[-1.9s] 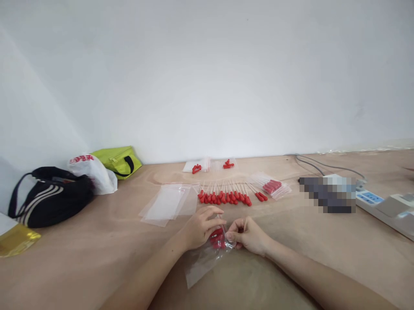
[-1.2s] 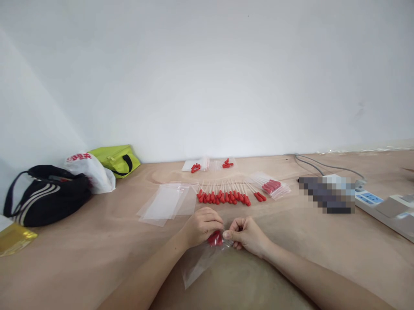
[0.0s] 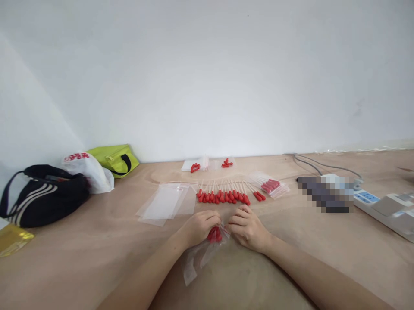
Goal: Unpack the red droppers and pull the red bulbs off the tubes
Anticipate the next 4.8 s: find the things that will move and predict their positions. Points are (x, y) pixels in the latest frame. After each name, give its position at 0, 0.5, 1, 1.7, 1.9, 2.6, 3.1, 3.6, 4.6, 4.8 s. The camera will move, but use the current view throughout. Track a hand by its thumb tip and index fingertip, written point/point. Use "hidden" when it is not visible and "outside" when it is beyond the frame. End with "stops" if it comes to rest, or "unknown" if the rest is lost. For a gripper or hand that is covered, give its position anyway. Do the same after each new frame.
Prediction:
clear zip bag: (204, 253) (205, 256) (207, 248) (217, 230) (217, 230) (220, 230) (219, 226) stops
bunch of red-bulb droppers: hidden hidden hidden (219, 223) (219, 224) (229, 224) (261, 188) (252, 191) stops
left hand: (218, 222)/(220, 229) (221, 227)/(219, 233) (219, 227)/(222, 227) (213, 235)/(217, 216) stops
right hand: (232, 228)/(227, 233) (227, 231)/(226, 235) (233, 235)/(234, 237) (226, 246)/(223, 225) (224, 241)/(223, 223) (231, 230)/(229, 224) (264, 190)/(261, 188) (252, 194)/(247, 191) (229, 226)/(220, 224) (231, 236)/(220, 226)

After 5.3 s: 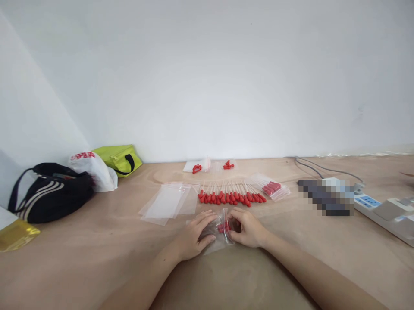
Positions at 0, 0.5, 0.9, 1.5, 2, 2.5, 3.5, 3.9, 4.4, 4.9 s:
clear zip bag: (215, 232) (219, 234) (218, 236) (201, 220) (171, 206) (170, 201) (168, 207) stops
clear zip bag: (267, 186) (267, 186) (267, 186) (267, 186) (267, 186) (265, 185) (260, 176) (216, 229) (214, 230) (217, 232)
bunch of red-bulb droppers: (223, 228) (233, 222) (260, 179) (256, 194) (256, 195) (256, 195) hidden hidden hidden hidden
left hand: (214, 237)/(219, 218) (215, 242)/(221, 219) (212, 233)/(217, 223) (190, 211)/(188, 210) (164, 206)/(163, 200) (181, 208)/(180, 201) (198, 214)/(199, 203) (211, 230)/(215, 213) (220, 244)/(224, 221) (222, 221)/(230, 218)
right hand: (230, 234)/(226, 226) (236, 227)/(237, 220) (265, 179)/(264, 178) (256, 190)/(254, 187) (282, 187)/(284, 190) (268, 187)/(277, 191) (263, 188)/(258, 182) (231, 232)/(223, 211) (232, 226)/(231, 235) (228, 227)/(232, 233)

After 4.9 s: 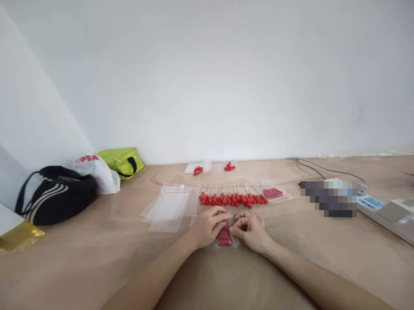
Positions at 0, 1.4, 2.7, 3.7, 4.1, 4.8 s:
clear zip bag: (218, 233) (219, 232) (218, 237) (220, 229) (222, 226) (225, 228)
bunch of red-bulb droppers: hidden hidden hidden (223, 237) (227, 233) (241, 225)
left hand: (224, 222)/(232, 219) (226, 219)/(228, 227) (229, 232)/(224, 238) (218, 243)/(223, 220) (222, 240)/(226, 221) (222, 241)/(227, 222)

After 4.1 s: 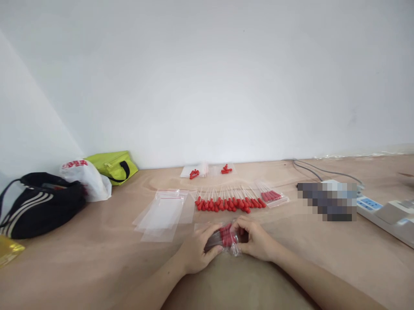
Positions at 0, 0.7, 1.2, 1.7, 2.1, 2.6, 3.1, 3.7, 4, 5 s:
clear zip bag: (219, 238) (222, 239) (223, 238) (223, 239) (222, 241) (223, 243) (224, 245) (216, 245) (201, 236) (172, 218)
bunch of red-bulb droppers: (224, 241) (239, 232) (257, 188) (256, 199) (258, 198) (258, 198) (258, 198) hidden hidden hidden
bunch of red-bulb droppers: hidden (224, 231) (224, 231) (224, 231) (224, 231) (227, 240) (235, 238) (251, 190) (229, 198) hidden
left hand: (220, 249)/(224, 228) (219, 251)/(225, 230) (219, 252)/(224, 227) (220, 254)/(224, 228) (221, 259)/(224, 228) (223, 257)/(226, 232) (222, 256)/(226, 231) (206, 233)/(205, 227) (194, 224)/(188, 229) (179, 217)/(181, 208)
right hand: (233, 250)/(232, 237) (248, 238)/(249, 226) (261, 192)/(263, 191) (255, 207)/(255, 210) (231, 236)/(232, 232) (234, 252)/(236, 238) (244, 246)/(244, 236) (257, 190)/(254, 187) (227, 193)/(223, 190) (273, 192)/(278, 200)

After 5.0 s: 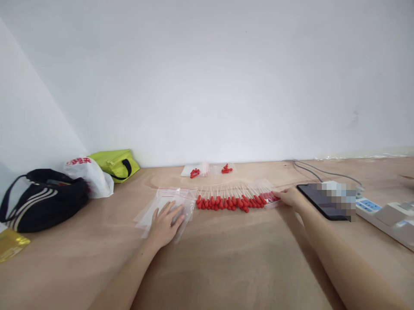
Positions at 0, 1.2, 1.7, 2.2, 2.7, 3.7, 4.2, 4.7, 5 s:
clear zip bag: (172, 215) (163, 215) stops
clear zip bag: (267, 193) (222, 234) (219, 232) (222, 239) (222, 241) (218, 238) (216, 239) (216, 245) (219, 248)
left hand: (179, 215)/(181, 206) (220, 250)/(228, 228) (221, 233)/(227, 224) (232, 227)/(233, 226) (234, 229)/(237, 230) (227, 223)/(229, 230) (228, 226)/(234, 226) (231, 230)/(228, 237) (233, 233)/(229, 241)
right hand: (273, 192)/(278, 200) (234, 225)/(234, 212) (229, 228)/(237, 214) (228, 233)/(237, 216) (230, 235)/(242, 220) (233, 235)/(233, 231) (238, 231)/(231, 234) (238, 235)/(236, 240) (235, 239)/(238, 244)

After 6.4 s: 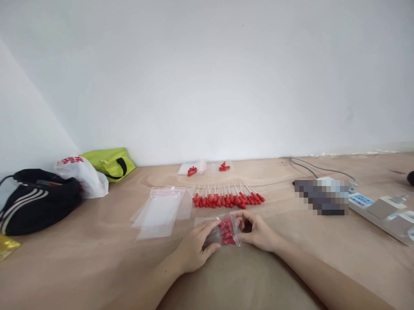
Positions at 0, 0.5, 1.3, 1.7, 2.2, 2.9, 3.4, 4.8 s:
bunch of red-bulb droppers: (224, 232) (225, 233) (232, 232) (239, 229) (263, 203) (252, 193) (252, 192) (252, 195)
left hand: (217, 246)/(222, 222) (217, 244)/(222, 223) (217, 243)/(221, 224) (215, 240)/(222, 226) (214, 239)/(221, 226) (214, 239)/(221, 227) (214, 239)/(221, 228) (212, 235)/(218, 215)
right hand: (234, 240)/(230, 220) (235, 250)/(234, 233) (239, 242)/(238, 233) (244, 241)/(241, 232) (268, 201)/(265, 200) (250, 195)/(251, 191) (253, 194)/(253, 192) (237, 234)/(240, 228)

